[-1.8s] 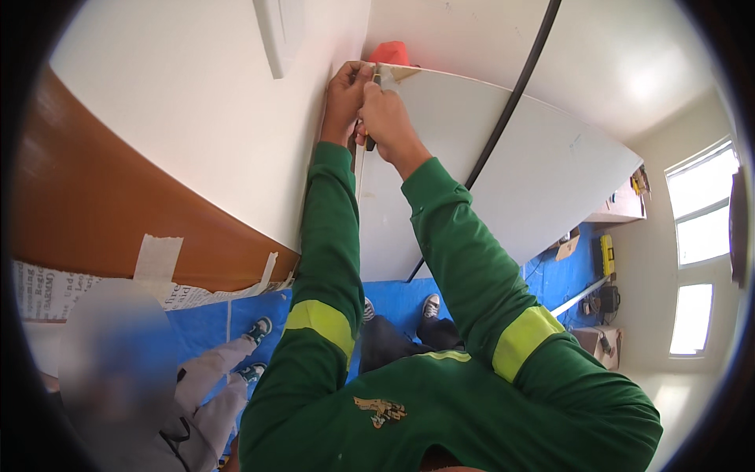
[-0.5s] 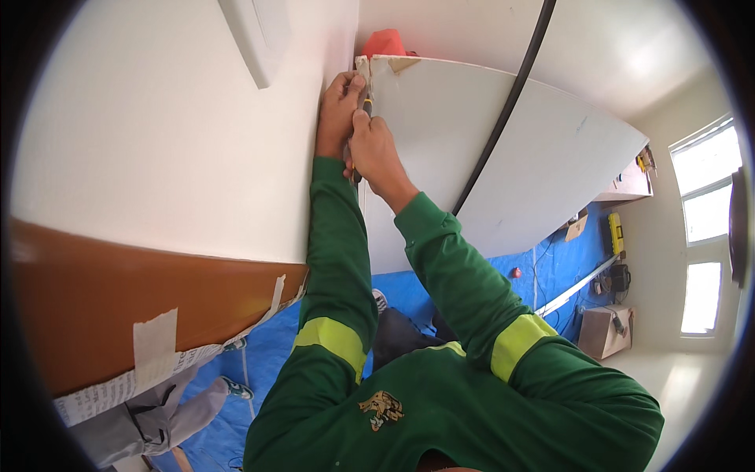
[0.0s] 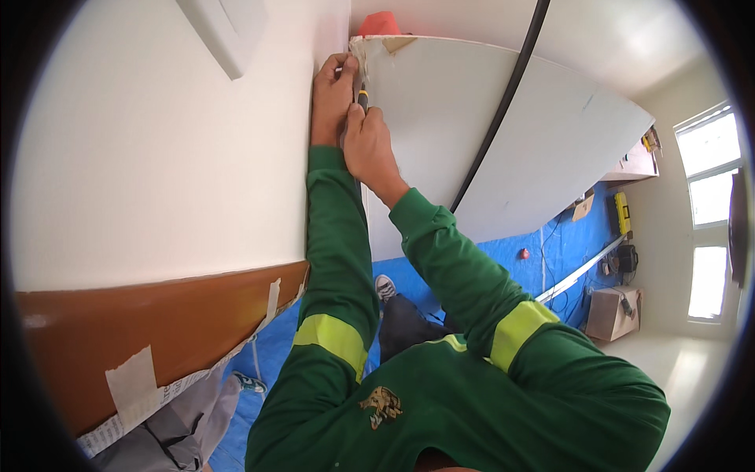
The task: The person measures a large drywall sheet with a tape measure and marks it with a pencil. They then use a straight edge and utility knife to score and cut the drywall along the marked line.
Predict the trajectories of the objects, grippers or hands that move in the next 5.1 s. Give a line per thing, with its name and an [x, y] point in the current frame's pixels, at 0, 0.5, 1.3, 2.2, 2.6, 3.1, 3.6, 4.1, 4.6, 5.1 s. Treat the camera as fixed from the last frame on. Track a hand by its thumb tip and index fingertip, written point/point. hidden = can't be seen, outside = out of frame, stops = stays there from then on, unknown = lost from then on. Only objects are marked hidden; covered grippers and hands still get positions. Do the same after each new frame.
yellow and black utility knife: [362, 98] [362, 115] [366, 98] [365, 109] [364, 131] [359, 158] [360, 155] [364, 169] [363, 200] [367, 144]
narrow drywall strip: [359, 189] [359, 199] [359, 181] [359, 183] [358, 112] [356, 134] [357, 129] [361, 138] [363, 148] [359, 122]
left hand: [352, 58]/[359, 62] [350, 58]/[359, 62] [358, 51]/[366, 58] [349, 51]/[365, 58] [347, 54]/[365, 61] [349, 85]/[359, 93] [355, 95]/[356, 105] [362, 92]/[361, 96] [359, 92]/[362, 90] [354, 92]/[362, 95]
right hand: [355, 105]/[360, 125] [356, 122]/[360, 141] [361, 110]/[369, 126] [360, 121]/[363, 141] [357, 142]/[361, 162] [354, 163]/[356, 179] [355, 164]/[360, 174] [362, 179]/[364, 189] [361, 205]/[365, 212] [364, 155]/[366, 165]

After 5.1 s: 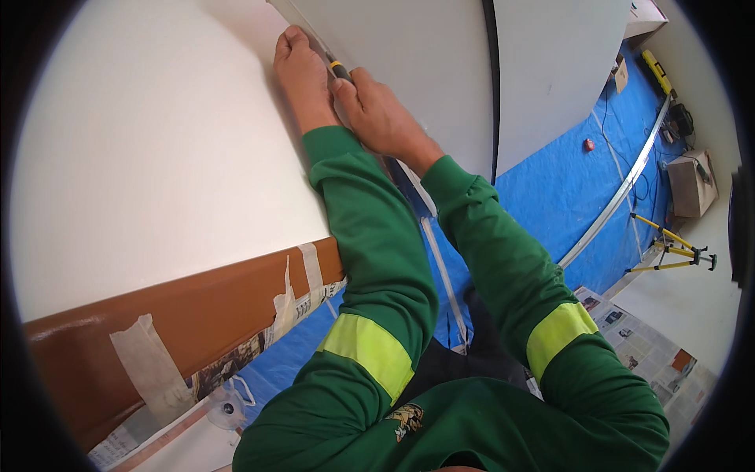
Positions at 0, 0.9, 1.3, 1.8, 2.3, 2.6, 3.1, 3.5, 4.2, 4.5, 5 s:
yellow and black utility knife: [339, 70] [357, 91] [359, 98] [374, 121] [398, 161] [383, 134] [379, 129] [381, 132] [412, 178] [410, 177] [420, 189]
narrow drywall strip: [321, 57] [333, 70] [340, 80] [352, 94] [366, 111] [368, 115] [363, 109] [366, 111] [398, 154] [399, 159] [407, 173]
left hand: [292, 28]/[307, 28] [292, 29]/[308, 27] [311, 35]/[324, 41] [309, 33]/[323, 41] [307, 44]/[327, 55] [336, 66]/[346, 75] [338, 66]/[343, 77] [342, 66]/[343, 78] [369, 106]/[372, 110] [375, 117]/[376, 116] [384, 128]/[365, 111]
right hand: [340, 82]/[355, 96] [356, 100]/[369, 110] [362, 111]/[374, 122] [377, 134]/[389, 144] [395, 166]/[408, 171] [382, 145]/[394, 150] [380, 140]/[391, 147] [382, 145]/[392, 152] [409, 182]/[416, 184] [411, 185]/[418, 187] [418, 192]/[422, 193]

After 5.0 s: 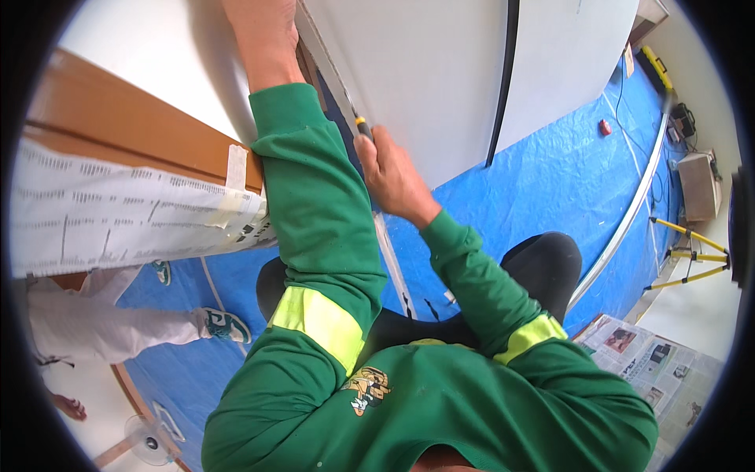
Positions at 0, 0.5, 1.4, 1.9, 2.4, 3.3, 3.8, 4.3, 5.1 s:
yellow and black utility knife: [362, 126] [359, 114] [381, 165] [347, 96] [351, 92] [383, 166] [389, 187] [394, 210] [391, 193]
narrow drywall strip: [332, 80] [336, 91] [352, 121] [330, 74] [333, 84] [362, 149] [369, 164] [380, 175] [368, 154]
left hand: outside outside outside/[314, 3] outside/[307, 5] outside/[313, 4] [306, 10]/[321, 32] [316, 32]/[330, 54] [328, 66]/[335, 61] [332, 69]/[336, 76]
right hand: [355, 128]/[367, 140] [358, 128]/[372, 145] [381, 178]/[393, 188] [346, 110]/[363, 126] [353, 111]/[367, 124] [383, 180]/[391, 184] [385, 195]/[395, 202] [397, 216]/[405, 220] [388, 198]/[396, 200]

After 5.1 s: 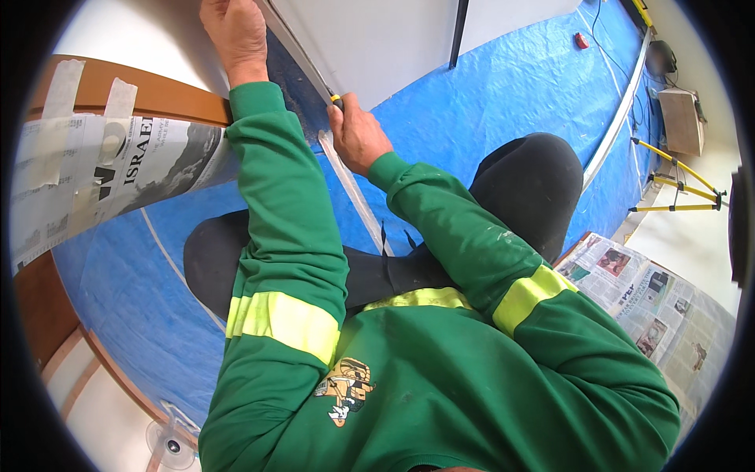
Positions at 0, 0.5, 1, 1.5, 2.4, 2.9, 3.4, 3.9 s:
yellow and black utility knife: [336, 101] [331, 95] [333, 91] [330, 87] [341, 106] stops
narrow drywall strip: [296, 53] [294, 53] [297, 58] [297, 57] [311, 86] [303, 70] [315, 84] [300, 48]
left hand: outside outside outside outside outside outside outside/[282, 10] [315, 42]/[306, 46]
right hand: [333, 107]/[344, 110] [327, 103]/[340, 105] [329, 99]/[341, 101] [325, 95]/[338, 97] [339, 114]/[352, 119] [339, 113]/[351, 118] [333, 110]/[342, 126] [341, 119]/[352, 125]

